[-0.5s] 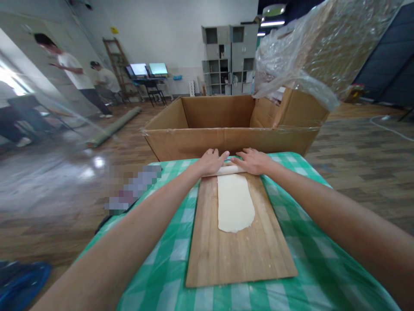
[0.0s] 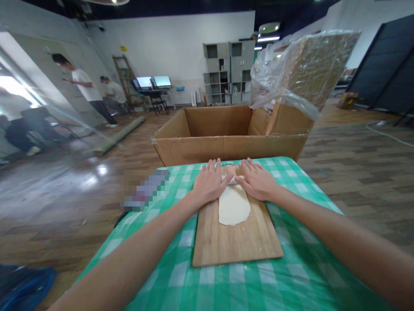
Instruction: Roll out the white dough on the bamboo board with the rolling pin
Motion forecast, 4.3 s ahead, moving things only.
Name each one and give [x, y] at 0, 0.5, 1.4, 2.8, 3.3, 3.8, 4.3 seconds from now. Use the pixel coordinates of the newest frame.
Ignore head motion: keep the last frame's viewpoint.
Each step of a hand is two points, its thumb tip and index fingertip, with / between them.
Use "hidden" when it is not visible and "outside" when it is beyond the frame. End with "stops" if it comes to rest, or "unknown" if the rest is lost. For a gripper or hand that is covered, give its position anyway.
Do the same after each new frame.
wooden rolling pin: [231, 180] [232, 189] [231, 177] [230, 177] [228, 193] [231, 180] [230, 186]
left hand: [232, 176]/[220, 161] [237, 206]/[224, 177] [230, 169]/[219, 162] [228, 167]/[216, 158] [230, 203]/[220, 182] [228, 175]/[221, 169] [229, 185]/[220, 172]
right hand: [236, 179]/[241, 163] [243, 210]/[244, 181] [234, 173]/[237, 165] [235, 172]/[236, 165] [242, 213]/[241, 186] [237, 174]/[236, 169] [237, 185]/[239, 170]

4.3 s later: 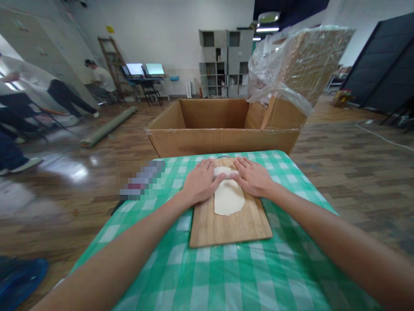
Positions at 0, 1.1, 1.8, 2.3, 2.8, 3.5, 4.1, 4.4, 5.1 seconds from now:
wooden rolling pin: [224, 177] [224, 177] [225, 183] [224, 192] [224, 189] [226, 182] [226, 194] [228, 207] [225, 178]
left hand: [224, 176]/[216, 164] [223, 172]/[216, 170] [225, 189]/[216, 174] [227, 219]/[218, 189] [222, 181]/[215, 171] [221, 172]/[213, 160] [226, 201]/[218, 182] [229, 228]/[220, 196] [218, 169]/[219, 164]
right hand: [231, 176]/[234, 162] [233, 182]/[234, 170] [235, 198]/[238, 175] [238, 196]/[236, 182] [224, 172]/[223, 165] [232, 160]/[233, 159] [242, 198]/[241, 179] [247, 233]/[245, 195] [230, 161]/[226, 156]

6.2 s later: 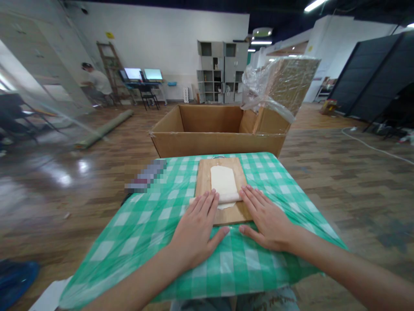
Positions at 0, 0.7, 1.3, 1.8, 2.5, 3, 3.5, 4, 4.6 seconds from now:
wooden rolling pin: [224, 199] [222, 195] [220, 172] [219, 174] [224, 196] [218, 192] [249, 165] [254, 182] [252, 188]
left hand: [228, 231]/[220, 198] [227, 229]/[223, 194] [219, 159]/[212, 153] [220, 163]/[214, 156] [226, 220]/[218, 194] [216, 167]/[212, 166] [220, 173]/[213, 168] [218, 169]/[215, 169] [224, 159]/[221, 162]
right hand: [240, 231]/[240, 193] [240, 228]/[236, 193] [225, 162]/[226, 160] [225, 166]/[226, 161] [237, 219]/[236, 192] [234, 199]/[233, 192] [260, 177]/[264, 181] [254, 183]/[261, 190] [253, 176]/[257, 183]

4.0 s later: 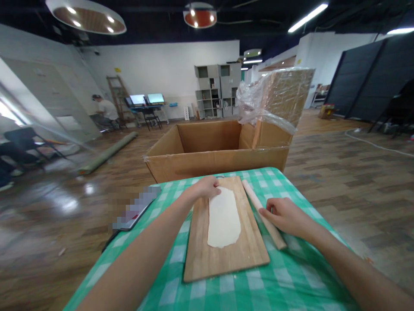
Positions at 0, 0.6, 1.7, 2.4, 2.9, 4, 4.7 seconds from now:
wooden rolling pin: [261, 210] [256, 218] stops
white dough sheet: [223, 216] [224, 215] [213, 215] [204, 219] [209, 231] [213, 238] [214, 238]
left hand: [218, 193]/[215, 194] [222, 184]/[220, 187] [196, 198]/[216, 214] [200, 204]/[208, 195] [203, 206]/[214, 209] [205, 210]/[209, 219] [206, 211]/[213, 211]
right hand: [261, 208]/[270, 216] [259, 201]/[265, 208] [223, 199]/[211, 203] [222, 190]/[217, 189] [207, 210]/[211, 215] [208, 204]/[221, 215] [210, 201]/[221, 215]

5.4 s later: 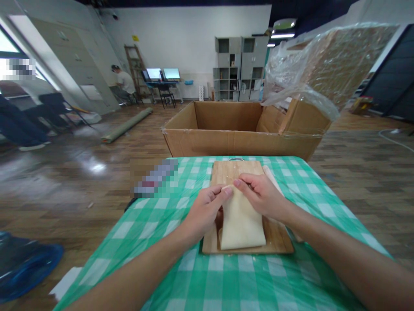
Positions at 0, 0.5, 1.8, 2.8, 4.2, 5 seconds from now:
white dough sheet: [242, 218] [241, 213] [236, 204] [235, 203] [241, 201] [236, 205]
left hand: [233, 189]/[239, 194] [233, 189]/[241, 192] [235, 192]/[235, 191] [234, 191]/[235, 184] [233, 191]/[232, 206] [236, 194]/[236, 194]
right hand: [234, 182]/[244, 196] [234, 180]/[245, 194] [239, 176]/[247, 193] [241, 175]/[248, 192] [242, 169]/[242, 184] [233, 179]/[236, 194]

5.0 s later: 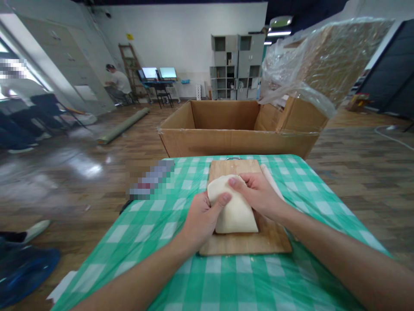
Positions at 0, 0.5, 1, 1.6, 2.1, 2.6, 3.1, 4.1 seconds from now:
left hand: [232, 194]/[233, 194] [229, 191]/[230, 194] [221, 186]/[228, 195] [227, 190]/[234, 198] [224, 186]/[229, 190] [216, 182]/[219, 198] [218, 180]/[219, 181] [220, 183]/[226, 181]
right hand: [229, 179]/[233, 193] [232, 183]/[239, 201] [240, 169]/[239, 191] [240, 169]/[238, 187] [239, 169]/[234, 184] [236, 170]/[241, 189] [233, 172]/[236, 196] [240, 168]/[240, 189]

